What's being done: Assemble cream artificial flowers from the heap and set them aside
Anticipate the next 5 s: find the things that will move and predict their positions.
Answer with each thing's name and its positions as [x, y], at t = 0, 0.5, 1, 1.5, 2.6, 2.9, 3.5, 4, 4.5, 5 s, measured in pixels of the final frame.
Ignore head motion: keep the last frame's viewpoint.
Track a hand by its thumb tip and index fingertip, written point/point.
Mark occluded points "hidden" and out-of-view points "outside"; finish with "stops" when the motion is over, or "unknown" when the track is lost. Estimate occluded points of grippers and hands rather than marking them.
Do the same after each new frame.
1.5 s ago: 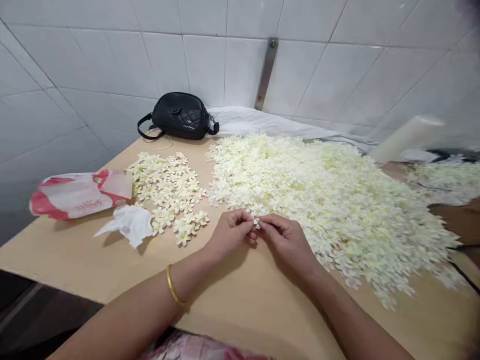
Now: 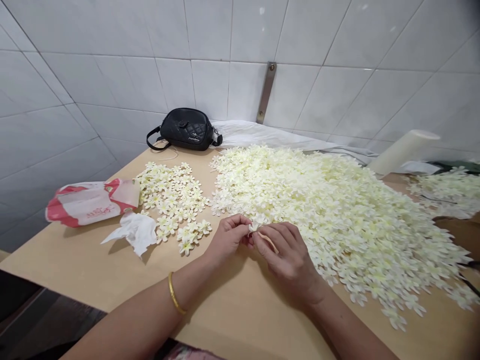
cream artificial flower: [255, 225] [256, 229] [251, 239] [262, 226] [259, 231] [255, 228] [261, 225] [262, 232] stops
left hand: [254, 232]/[252, 227] [255, 230]/[253, 229] [261, 237]/[259, 235] [261, 233]/[255, 235] [261, 230]/[257, 234] [248, 224]/[248, 228] [261, 229]/[256, 233] [262, 233]/[258, 234] [261, 240]/[260, 244] [258, 235]/[258, 243]
right hand: [265, 242]/[254, 240] [287, 222]/[282, 223] [263, 239]/[250, 234] [274, 225]/[272, 232] [266, 234]/[256, 240] [277, 225]/[270, 225] [267, 231]/[261, 225] [264, 234]/[261, 239] [266, 238]/[259, 239] [269, 237]/[263, 241]

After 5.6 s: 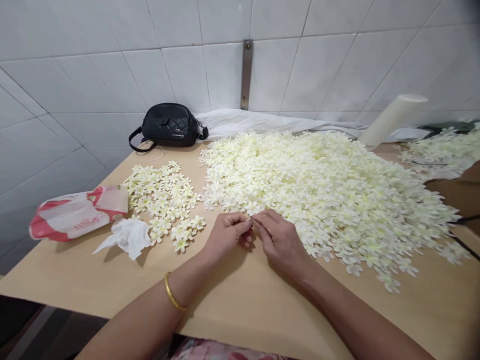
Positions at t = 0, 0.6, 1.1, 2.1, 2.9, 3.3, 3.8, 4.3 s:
cream artificial flower: [251, 219] [253, 220] [253, 221] [246, 220] [253, 236] [251, 221] [251, 236] [251, 236]
left hand: [256, 223]/[253, 232] [257, 225]/[260, 237] [258, 225]/[258, 237] [244, 221]/[243, 229] [255, 229]/[249, 239] [251, 224]/[249, 219] [247, 217]/[245, 223] [243, 215]/[240, 224]
right hand: [259, 225]/[249, 228] [261, 226]/[257, 238] [260, 225]/[257, 238] [271, 209]/[268, 217] [284, 194]/[283, 200] [254, 216]/[256, 226] [295, 181]/[284, 182] [301, 194]/[294, 194]

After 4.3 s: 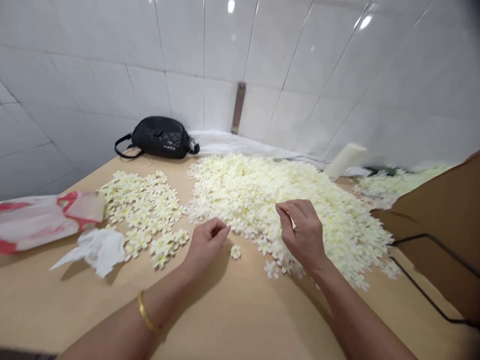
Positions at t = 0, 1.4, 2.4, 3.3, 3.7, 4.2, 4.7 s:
cream artificial flower: [235, 252] [233, 227] [234, 231] [235, 238] stops
left hand: [229, 229]/[226, 239] [235, 228]/[233, 238] [233, 229]/[233, 235] [239, 242]/[232, 246] [235, 231]/[227, 243] [234, 234]/[228, 238] [238, 234]/[239, 243]
right hand: [281, 213]/[275, 212] [241, 242]/[230, 236] [242, 234]/[237, 241] [247, 236]/[238, 235] [239, 238]/[231, 236] [238, 240]/[229, 241] [241, 238]/[233, 246]

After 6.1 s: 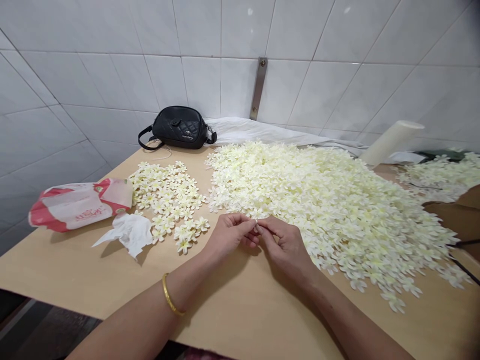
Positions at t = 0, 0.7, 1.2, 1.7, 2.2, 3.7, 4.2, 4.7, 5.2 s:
cream artificial flower: [256, 224] [257, 219] [255, 224] [257, 223] [266, 217] [253, 224] [257, 229] [257, 232] [257, 219]
left hand: [259, 222]/[257, 229] [256, 226]/[254, 232] [258, 198]/[252, 205] [278, 173]/[271, 174] [270, 196]/[265, 206] [254, 220]/[252, 233] [261, 231]/[258, 232] [258, 232]/[255, 231] [252, 226]/[247, 223]
right hand: [262, 228]/[255, 238] [268, 223]/[263, 231] [263, 231]/[258, 238] [264, 234]/[260, 240] [277, 224]/[267, 230] [261, 231]/[251, 228] [264, 230]/[255, 233] [264, 229]/[257, 232] [277, 218]/[271, 217]

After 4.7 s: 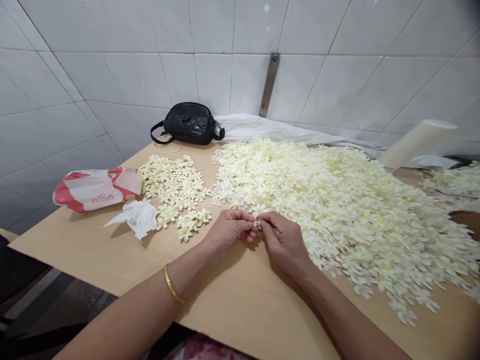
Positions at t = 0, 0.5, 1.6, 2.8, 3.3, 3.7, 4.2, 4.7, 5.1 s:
cream artificial flower: [257, 225] [258, 212] hidden [262, 213] hidden hidden hidden hidden hidden
left hand: [258, 225]/[255, 224] [251, 218]/[247, 216] [282, 164]/[281, 162] [265, 217]/[261, 222] [280, 179]/[277, 187] [308, 162]/[300, 167] [235, 188]/[230, 193] [176, 228]/[179, 231] [178, 235]/[183, 232]
right hand: [263, 223]/[256, 226] [277, 213]/[272, 212] [276, 222]/[267, 223] [272, 215]/[271, 223] [255, 228]/[251, 233] [253, 234]/[248, 238] [254, 229]/[252, 228] [245, 234]/[244, 233] [244, 236]/[243, 235]

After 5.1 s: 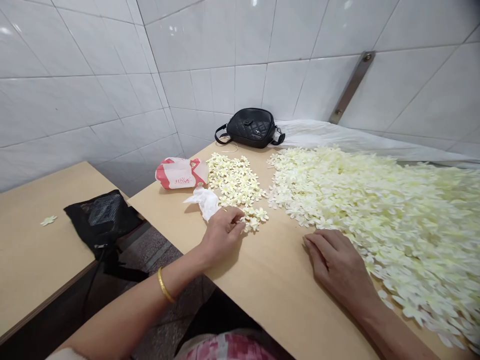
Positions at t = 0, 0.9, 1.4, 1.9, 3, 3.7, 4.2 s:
cream artificial flower: [246, 222] [288, 266] [304, 277] [308, 279] [301, 274] [302, 273] [310, 282]
left hand: [242, 224]/[245, 222] [280, 265]/[284, 259] [279, 272]/[283, 271] [303, 313]/[327, 302] [318, 315]/[316, 298] [304, 308]/[320, 304] [306, 282]/[307, 283]
right hand: [308, 245]/[305, 244] [294, 274]/[287, 263] [317, 300]/[305, 289] [348, 291]/[329, 274] [335, 305]/[311, 275] [329, 307]/[304, 282] [330, 305]/[303, 281]

